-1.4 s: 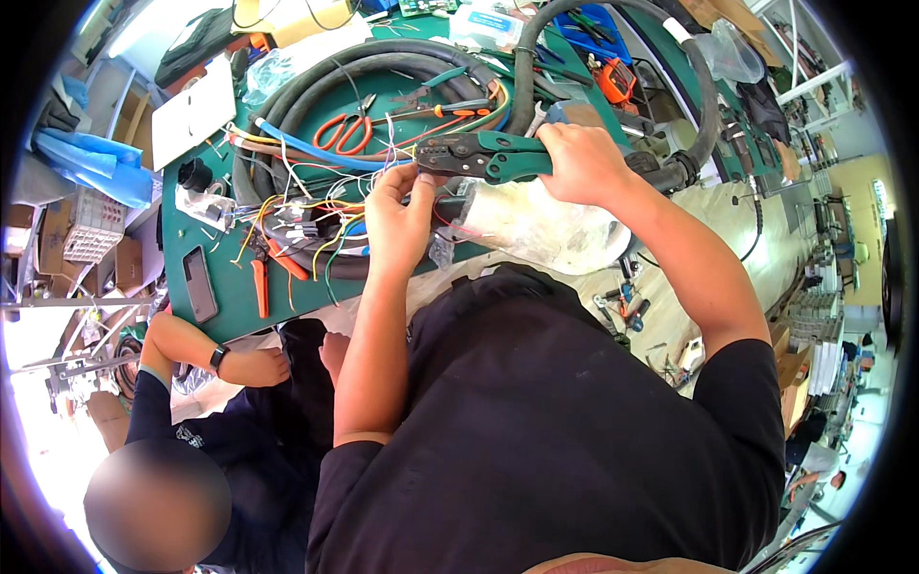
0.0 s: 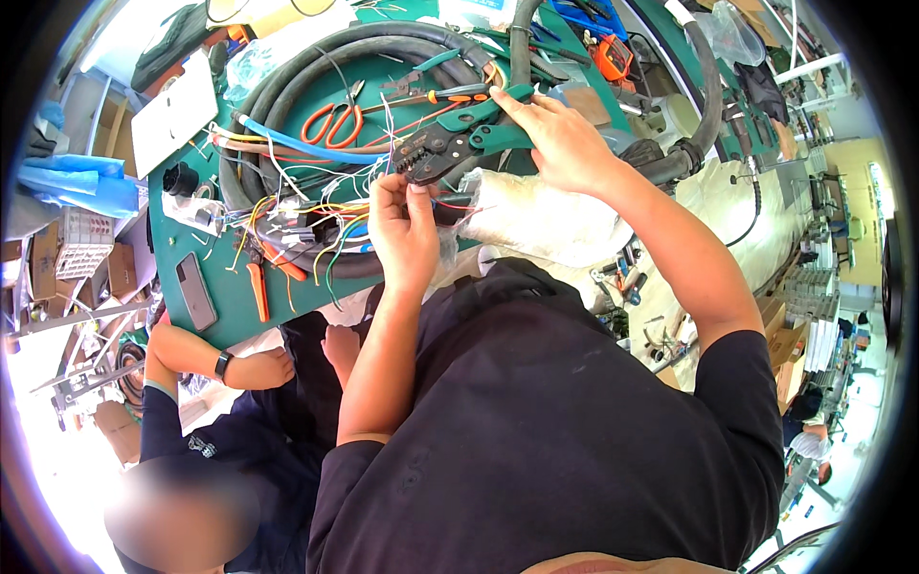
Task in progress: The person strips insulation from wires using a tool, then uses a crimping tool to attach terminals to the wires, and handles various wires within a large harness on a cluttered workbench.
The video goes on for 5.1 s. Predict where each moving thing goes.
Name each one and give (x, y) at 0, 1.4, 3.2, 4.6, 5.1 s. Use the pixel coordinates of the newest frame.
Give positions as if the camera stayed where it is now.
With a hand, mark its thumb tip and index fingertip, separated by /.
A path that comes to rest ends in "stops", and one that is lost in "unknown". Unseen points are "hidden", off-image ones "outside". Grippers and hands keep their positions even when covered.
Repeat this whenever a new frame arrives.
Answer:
multicolored wire bundle of the cable harness: (409, 198) (398, 210) (403, 212) (385, 188) (414, 182)
left hand: (419, 182)/(415, 180) (401, 180)/(392, 161) (413, 264)/(406, 263) (332, 212)/(326, 202) (444, 213)/(438, 187)
right hand: (538, 135)/(500, 88) (535, 151)/(487, 107) (460, 28)/(464, 26) (453, 151)/(446, 165) (439, 141)/(429, 160)

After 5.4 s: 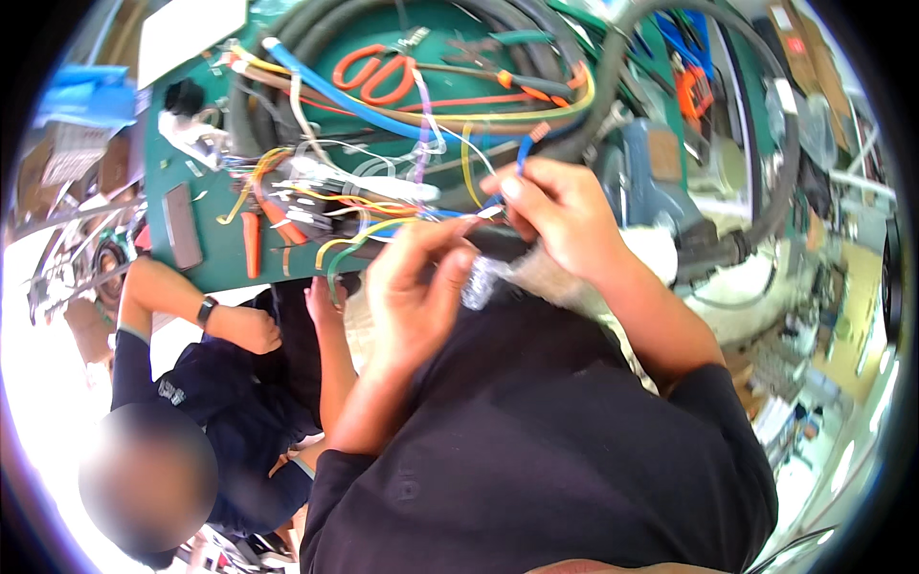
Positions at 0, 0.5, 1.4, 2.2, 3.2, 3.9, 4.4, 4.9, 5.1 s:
multicolored wire bundle of the cable harness: (457, 212) (456, 207) (454, 219) (444, 219) (450, 216) (449, 213) (452, 200) (461, 188) (462, 187)
left hand: (469, 248)/(464, 219) (476, 228)/(475, 205) (463, 276)/(455, 266) (441, 270)/(437, 255) (438, 256)/(436, 242) (443, 265)/(444, 244) (443, 238)/(438, 212) (444, 219)/(438, 197) (446, 217)/(439, 195)
right hand: (507, 183)/(488, 189) (508, 187)/(491, 194) (512, 217)/(509, 218) (510, 203)/(511, 210) (512, 220)/(509, 218) (516, 228)/(512, 223) stops

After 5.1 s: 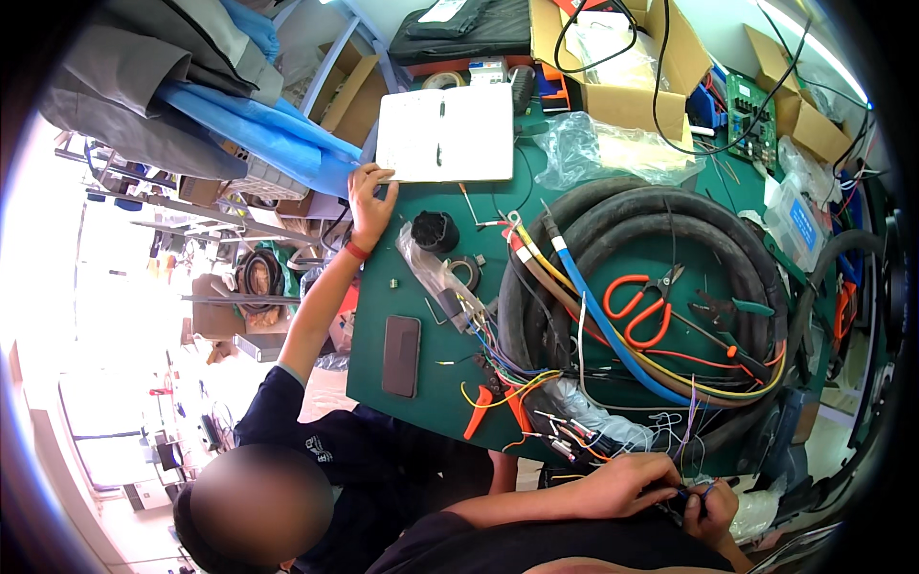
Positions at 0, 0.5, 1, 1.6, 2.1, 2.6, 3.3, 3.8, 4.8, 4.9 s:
multicolored wire bundle of the cable harness: (681, 465) (677, 477) (659, 492) (661, 506) (651, 480) (656, 484) (657, 481) (663, 490) (699, 471) (700, 474)
left hand: (668, 497)/(671, 481) (667, 513)/(671, 500) (645, 524)/(647, 517) (653, 526)/(655, 522) (645, 529)/(644, 521) (645, 525)/(644, 517) (651, 515)/(651, 511) (656, 524)/(656, 518) (714, 472)/(716, 454) (715, 477)/(715, 455)
right hand: (693, 497)/(693, 495) (694, 496)/(693, 495) (678, 505)/(682, 500) (734, 464)/(734, 443) (700, 411)/(697, 416) (709, 437)/(697, 428) (693, 440)/(690, 439) (704, 444)/(697, 447) (707, 466)/(699, 476) (707, 468)/(699, 474)

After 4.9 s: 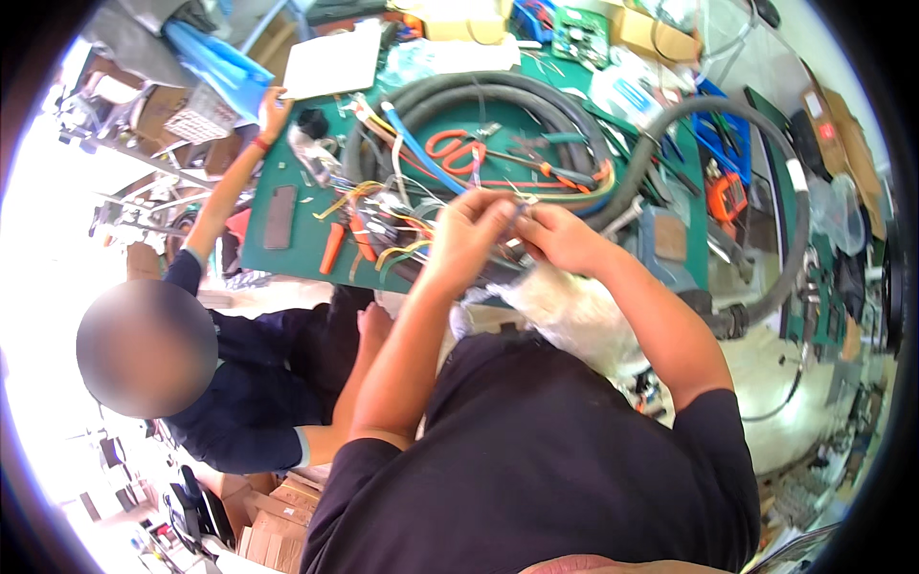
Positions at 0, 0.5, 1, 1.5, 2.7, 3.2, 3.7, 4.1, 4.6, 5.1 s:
multicolored wire bundle of the cable harness: (507, 227) (509, 223) (508, 235) (507, 234) (508, 234) (508, 234) (506, 234) (509, 239) (504, 249) (502, 252)
left hand: (513, 210)/(514, 202) (510, 220)/(507, 216) (500, 240)/(498, 233) (500, 241)/(498, 235) (498, 240)/(498, 236) (498, 239)/(497, 235) (497, 240)/(497, 236) (500, 243)/(499, 239) (501, 260)/(497, 254) (499, 270)/(495, 262)
right hand: (513, 220)/(519, 245) (520, 218)/(521, 240) (527, 217)/(525, 237) (528, 216)/(525, 236) (528, 215)/(527, 234) (528, 214)/(528, 233) (529, 212)/(529, 233) stops

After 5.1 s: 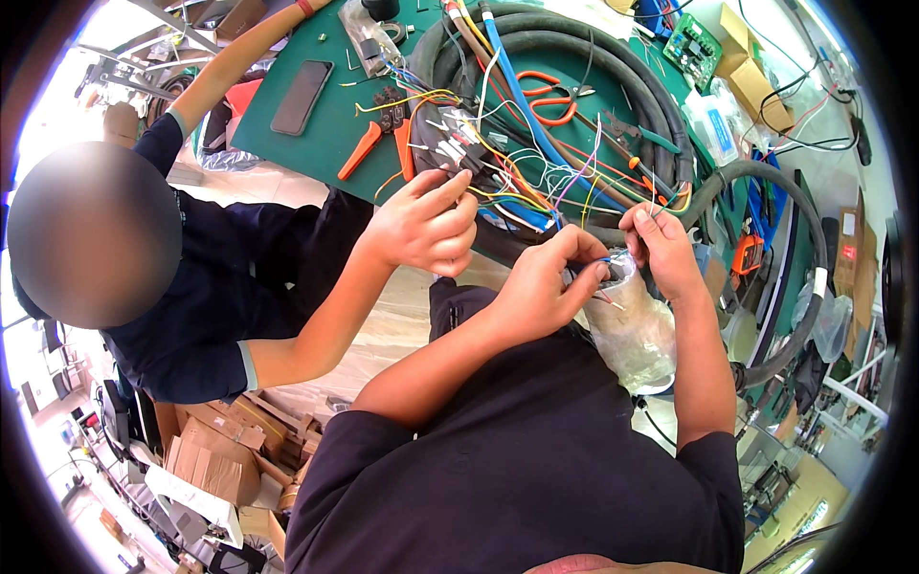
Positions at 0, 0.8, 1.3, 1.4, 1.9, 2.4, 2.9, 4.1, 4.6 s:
multicolored wire bundle of the cable harness: (596, 244) (579, 237) (571, 234) (574, 236) (572, 228) (563, 222) stops
left hand: (600, 268)/(597, 257) (584, 272)/(590, 257) (577, 270)/(582, 257) (582, 275)/(587, 262) (558, 288)/(557, 270) (460, 192)/(458, 192) (456, 185)/(451, 182) (446, 197)/(447, 189) (450, 199)/(449, 188)

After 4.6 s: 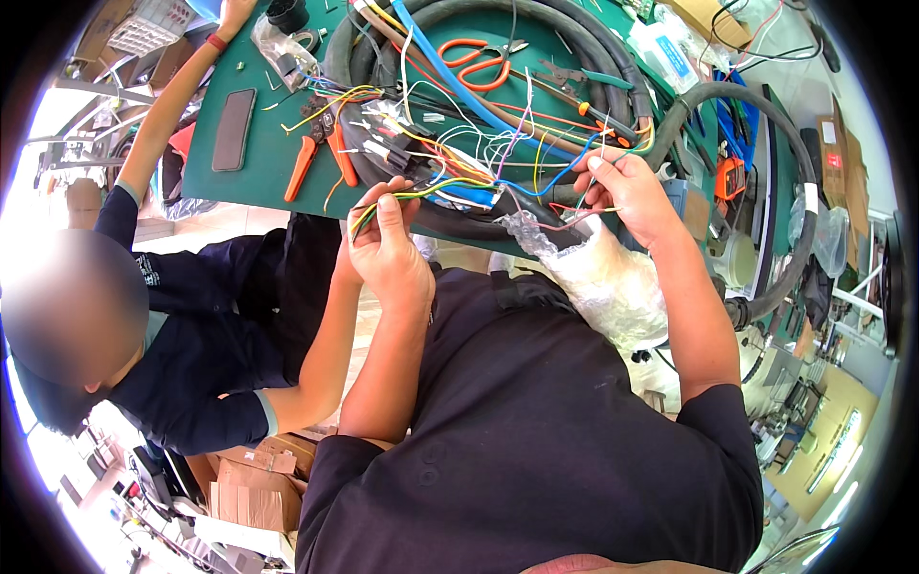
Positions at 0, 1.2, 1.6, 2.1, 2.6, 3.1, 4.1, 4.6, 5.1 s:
multicolored wire bundle of the cable harness: (505, 187) (446, 188) (457, 206) (448, 199) (452, 195) (468, 194) (451, 180) (456, 170) (460, 167)
left hand: (385, 198)/(383, 186) (403, 185)/(402, 184) (417, 217)/(417, 215) (417, 190)/(420, 187) (415, 186)/(417, 187) (413, 186)/(415, 186) (426, 177)/(423, 161) (450, 167)/(449, 152) (460, 155)/(453, 141)
right hand: (592, 160)/(577, 169) (476, 198)/(461, 181) (461, 187)/(473, 176) (466, 184)/(468, 176) (464, 185)/(464, 173) (507, 186)/(496, 182) (483, 171)/(473, 162) (481, 177)/(472, 169) (481, 170)/(474, 157)

